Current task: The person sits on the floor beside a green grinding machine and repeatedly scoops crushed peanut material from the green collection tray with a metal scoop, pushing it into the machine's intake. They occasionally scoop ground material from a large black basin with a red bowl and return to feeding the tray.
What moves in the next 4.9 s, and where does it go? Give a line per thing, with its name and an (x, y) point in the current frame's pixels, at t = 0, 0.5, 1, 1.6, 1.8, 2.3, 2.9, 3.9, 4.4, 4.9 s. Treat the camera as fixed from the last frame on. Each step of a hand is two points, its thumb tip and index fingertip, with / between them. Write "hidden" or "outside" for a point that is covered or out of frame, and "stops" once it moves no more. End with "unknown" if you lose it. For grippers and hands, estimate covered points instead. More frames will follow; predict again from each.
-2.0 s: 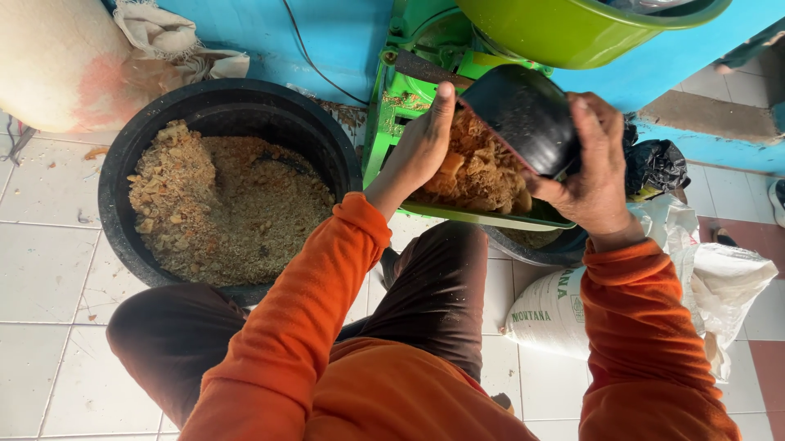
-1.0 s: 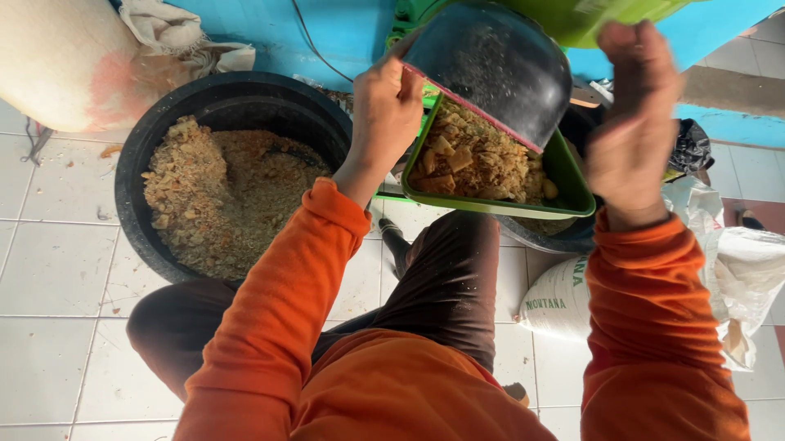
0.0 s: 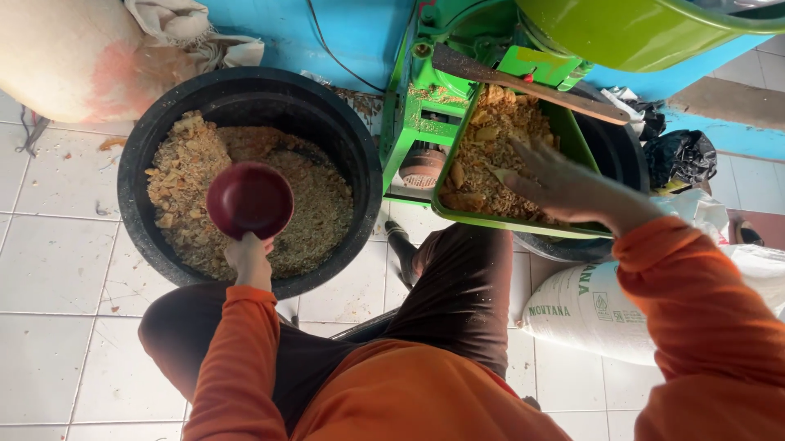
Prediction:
black and red plastic scoop bowl: (250, 202) (250, 223) (265, 196) (284, 162) (291, 151) stops
left hand: (249, 228)/(251, 226) (255, 244)/(258, 248) (423, 181)/(437, 172) (460, 174)/(462, 163) (467, 173)/(468, 158) (470, 154)/(472, 152) (487, 174)/(483, 167) (472, 174)/(473, 165) (482, 171)/(476, 166) (493, 166)/(481, 164)
right hand: (506, 181)/(511, 133) (495, 197)/(490, 171) (504, 184)/(507, 162) (506, 172)/(507, 144) (501, 170)/(497, 152) (501, 164)/(498, 150) (509, 168)/(507, 147) (492, 194)/(492, 172) (503, 170)/(503, 164) (502, 170)/(505, 161)

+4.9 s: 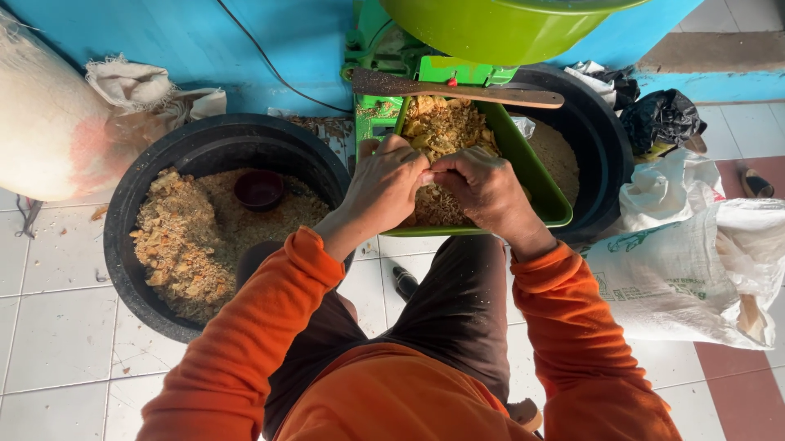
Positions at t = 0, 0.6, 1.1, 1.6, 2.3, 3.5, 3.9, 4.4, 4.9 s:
long wooden spatula: (456, 92) (456, 92) (456, 92) (456, 96) (585, 130) (520, 113) (523, 125) (535, 140) (530, 138)
left hand: (430, 176)/(419, 176) (420, 184)/(430, 170) (372, 82)/(426, 108) (431, 167)/(417, 154) (441, 152)/(439, 156) (174, 314)/(169, 324) (206, 351)/(201, 356) (368, 156)/(379, 131) (413, 138)/(418, 122)
right hand: (434, 180)/(436, 170) (484, 133)/(482, 121) (453, 176)/(436, 132) (519, 125)/(520, 95) (690, 172)/(726, 171) (566, 106)/(606, 110) (544, 115)/(582, 107) (563, 132)/(602, 138) (571, 136)/(610, 136)

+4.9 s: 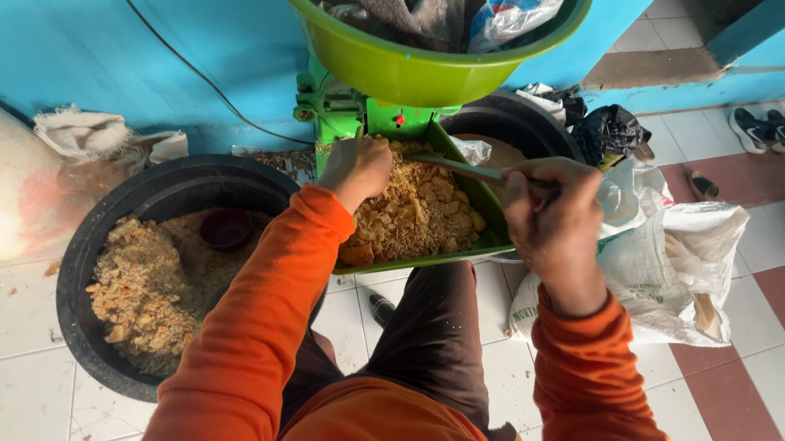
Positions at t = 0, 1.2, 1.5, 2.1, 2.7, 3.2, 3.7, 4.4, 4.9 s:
long wooden spatula: (472, 172) (442, 166) (438, 170) (436, 183) (479, 179) (436, 179) (428, 184) (455, 179) (449, 185)
left hand: (372, 172)/(376, 155) (370, 162)/(371, 164) (372, 158)/(370, 163) (359, 189)/(358, 190) (384, 172)/(382, 183) (362, 164)/(363, 167) (368, 178)/(365, 181) (383, 162)/(381, 168) (377, 157)/(377, 166)
right hand: (508, 168)/(542, 167) (471, 185)/(494, 182) (460, 193)/(484, 190) (463, 218)/(482, 218) (530, 209)/(556, 212) (465, 207)/(483, 206) (462, 214)/(478, 215) (485, 191)/(502, 192) (468, 216)/(483, 214)

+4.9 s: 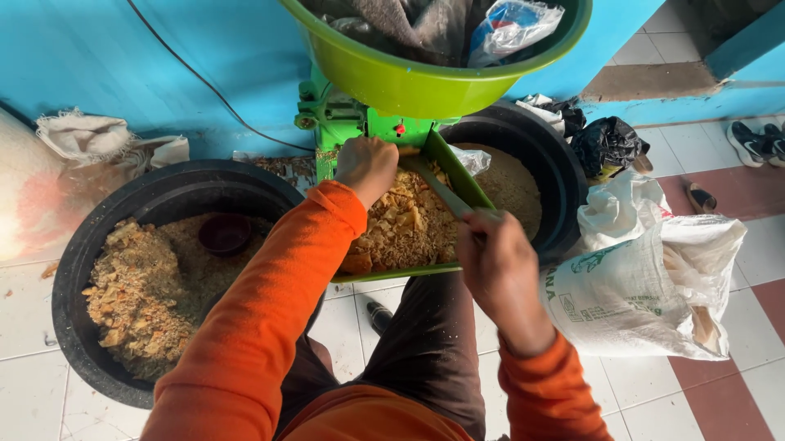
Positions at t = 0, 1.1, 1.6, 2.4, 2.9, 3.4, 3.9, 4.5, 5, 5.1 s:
long wooden spatula: (446, 195) (461, 207) (431, 190) (454, 197) (468, 200) (415, 208) (411, 203) (443, 207) (507, 219) (506, 228)
left hand: (376, 165)/(376, 174) (357, 191)/(361, 206) (378, 209)/(375, 209) (402, 232)/(386, 202) (393, 234)/(375, 203) (388, 235)/(376, 209) (387, 233)/(376, 208) (380, 231)/(386, 204) (395, 214)/(390, 214) (403, 212)/(380, 217)
right hand: (466, 226)/(480, 224) (480, 232)/(494, 235) (452, 223)/(464, 220) (480, 230)/(494, 224) (505, 222)/(521, 224) (445, 244)/(463, 248) (435, 243)/(446, 242) (461, 235)/(471, 234) (577, 250)/(595, 248) (571, 243)/(592, 240)

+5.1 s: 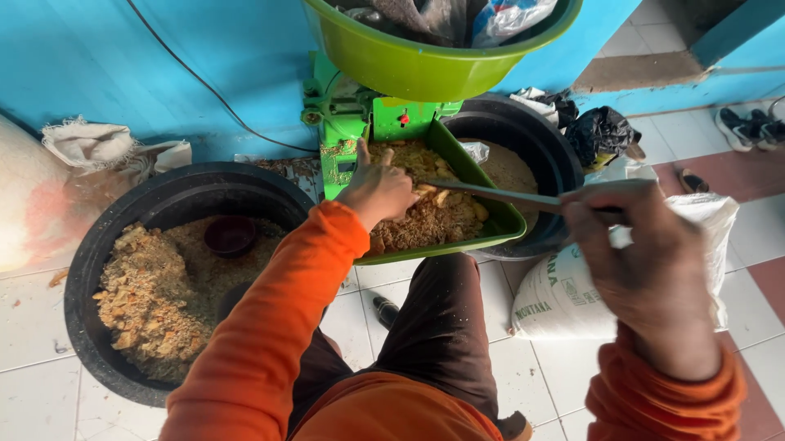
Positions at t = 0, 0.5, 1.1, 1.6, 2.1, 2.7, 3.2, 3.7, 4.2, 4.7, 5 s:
long wooden spatula: (515, 197) (473, 166) (460, 190) (450, 182) (437, 182) (480, 184) (454, 180) (460, 191) (517, 201) (472, 196) (472, 193)
left hand: (409, 200)/(387, 206) (389, 214)/(388, 195) (391, 218)/(389, 197) stops
right hand: (577, 207)/(596, 201) (502, 184)/(516, 181) (476, 219)/(487, 219) (465, 213)/(478, 210) (464, 209)/(479, 208) (512, 205)/(531, 204) (480, 214)/(492, 212) (476, 215)/(488, 212) (565, 221)/(584, 221) (496, 219)/(511, 217) (494, 216)/(508, 217)

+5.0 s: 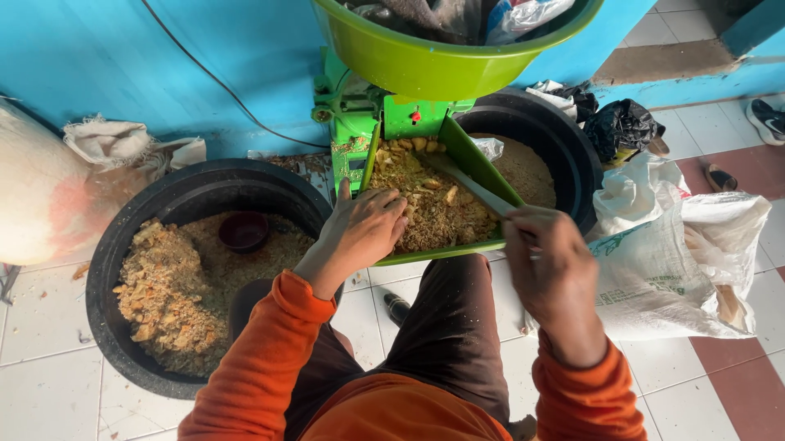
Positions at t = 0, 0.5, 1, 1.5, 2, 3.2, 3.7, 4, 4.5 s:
long wooden spatula: (485, 195) (454, 181) (446, 185) (497, 197) (470, 184) (458, 190) (454, 179) (488, 195) (461, 176)
left hand: (399, 222)/(399, 206) (401, 220)/(401, 205) (399, 217)/(397, 211) (390, 195)/(385, 193) (379, 180)/(381, 187) (401, 190)/(389, 192) (400, 190)/(388, 192) (401, 190)/(387, 197) (398, 192)/(388, 191)
right hand: (508, 219)/(522, 220) (471, 221)/(480, 217) (475, 224)/(482, 220) (543, 228)/(557, 223) (493, 222)/(502, 216) (500, 222)/(501, 212) (477, 209)/(479, 203) (525, 235)/(526, 222) (477, 209)/(480, 200)

